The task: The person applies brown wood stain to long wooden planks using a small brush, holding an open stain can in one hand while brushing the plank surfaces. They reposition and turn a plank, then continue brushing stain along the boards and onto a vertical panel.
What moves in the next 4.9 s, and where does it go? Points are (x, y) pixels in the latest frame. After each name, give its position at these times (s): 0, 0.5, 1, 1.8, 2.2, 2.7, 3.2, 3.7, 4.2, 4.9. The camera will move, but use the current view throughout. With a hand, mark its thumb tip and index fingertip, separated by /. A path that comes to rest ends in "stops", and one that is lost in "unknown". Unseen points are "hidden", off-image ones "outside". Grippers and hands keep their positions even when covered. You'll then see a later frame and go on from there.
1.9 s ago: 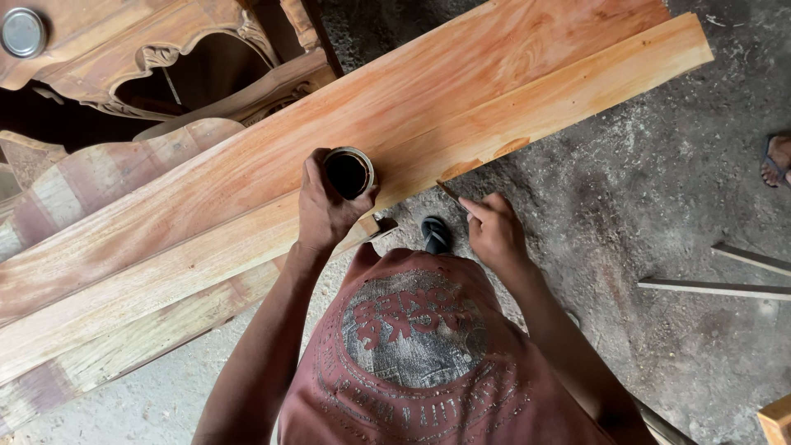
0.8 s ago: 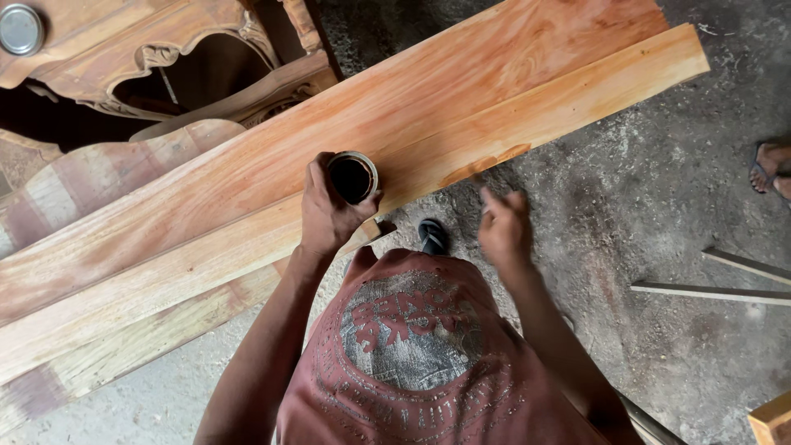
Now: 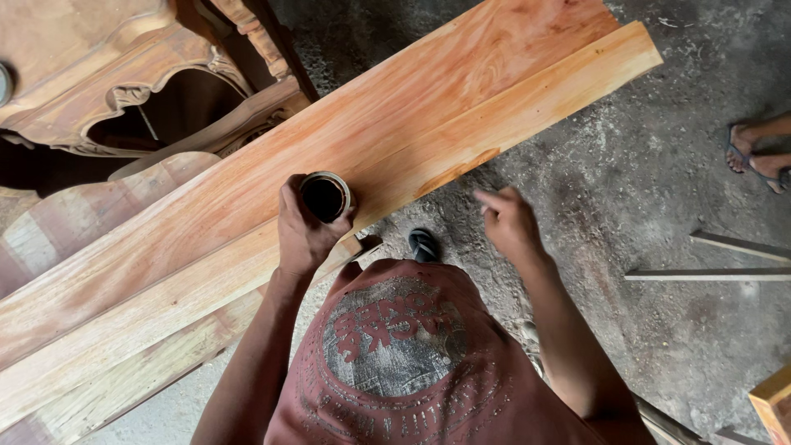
open yellow stain can: (325, 198) (323, 200) (323, 202) (318, 203) (309, 208) (293, 331) outside outside outside (10, 327)
thin flat applicator tool: (476, 195) (511, 177) (523, 160) (557, 142) (558, 142) (418, 172) (347, 250) (285, 314) (199, 318) (217, 340)
left hand: (352, 210)/(304, 178) (351, 211)/(302, 180) (346, 212)/(302, 182) (343, 215)/(294, 184) (338, 225)/(285, 189) (329, 330)/(259, 330) (271, 432)/outside outside outside (43, 339)/outside
right hand: (492, 206)/(485, 189) (519, 195)/(519, 180) (523, 186)/(519, 174) (560, 161)/(558, 150) (560, 155)/(562, 144) (436, 176)/(430, 171) (359, 254)/(349, 245) (303, 316)/(293, 308) (215, 316)/(206, 310) (227, 359)/(227, 344)

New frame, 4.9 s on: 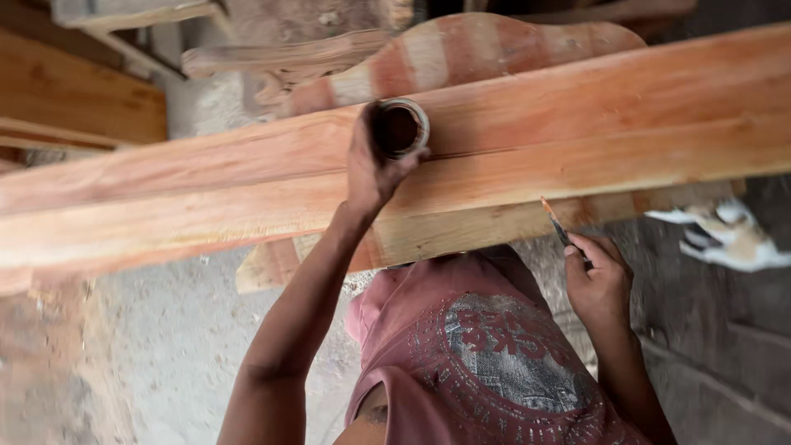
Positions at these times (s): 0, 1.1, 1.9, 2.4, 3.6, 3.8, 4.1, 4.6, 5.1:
thin flat applicator tool: (559, 227) (541, 231) (520, 234) (583, 202) (457, 214) (452, 216) (493, 222) (509, 225) (534, 224)
left hand: (425, 155)/(378, 102) (400, 252)/(373, 193) (401, 251)/(375, 192) (397, 253)/(374, 192) outside unknown
right hand: (571, 250)/(572, 235) (538, 252)/(543, 232) (537, 256)/(535, 235) (579, 224)/(582, 207) (481, 232)/(468, 215) (476, 236)/(462, 217) (511, 244)/(504, 224) (524, 247)/(519, 227) (533, 253)/(538, 230)

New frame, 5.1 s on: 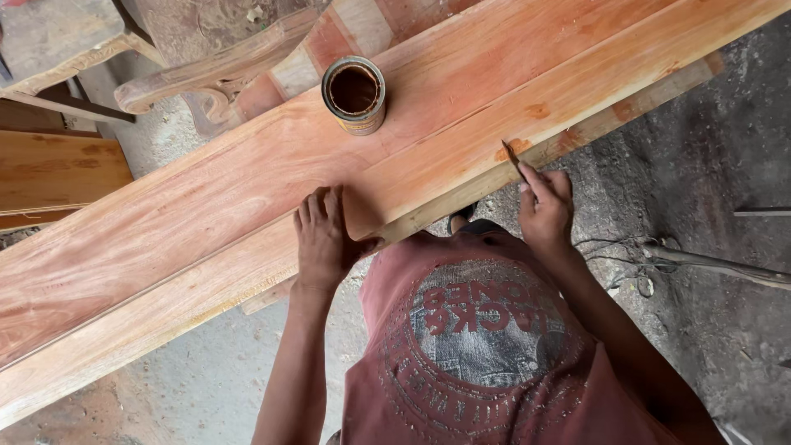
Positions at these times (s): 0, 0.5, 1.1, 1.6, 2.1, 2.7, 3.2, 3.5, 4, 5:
open yellow stain can: (355, 95) (355, 95) (355, 95) (355, 95) (355, 95) (354, 94) (373, 207) (395, 247) (334, 266) (172, 311)
thin flat applicator tool: (515, 162) (503, 179) (462, 191) (509, 174) (502, 188) (494, 199) (485, 192) (428, 223) (390, 258) (326, 280)
left hand: (379, 236)/(338, 180) (372, 239)/(338, 186) (371, 235)/(340, 182) (370, 234)/(340, 183) (392, 235)/(354, 176) (390, 129)/(314, 87) (381, 231)/(345, 182) (404, 272)/(371, 222) (350, 288)/(300, 251) (208, 333)/(152, 286)
right hand: (521, 192)/(521, 167) (513, 203)/(509, 180) (477, 212)/(463, 192) (525, 194)/(517, 169) (519, 211)/(513, 189) (513, 218)/(503, 197) (518, 205)/(501, 186) (463, 219)/(441, 207) (413, 258)/(402, 242) (341, 296)/(324, 276)

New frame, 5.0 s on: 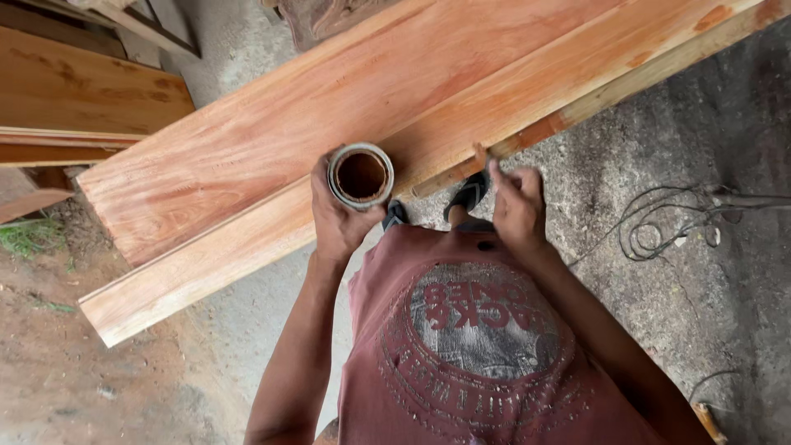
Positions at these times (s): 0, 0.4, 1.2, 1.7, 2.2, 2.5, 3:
open yellow stain can: (360, 176) (363, 174) (409, 176) (406, 172) (402, 164) stops
thin flat applicator tool: (487, 162) (501, 152) (427, 179) (446, 176) (444, 180) (458, 168) (459, 166)
left hand: (388, 203)/(335, 152) (387, 199)/(336, 150) (410, 208)/(390, 147) (410, 205)/(389, 143) (406, 199)/(375, 133) (407, 200)/(369, 134) (403, 197)/(368, 136)
right hand: (499, 180)/(490, 155) (504, 177)/(499, 153) (461, 195)/(449, 171) (473, 181)/(474, 173) (476, 186)/(476, 174) (484, 182)/(483, 169) (478, 183)/(477, 166)

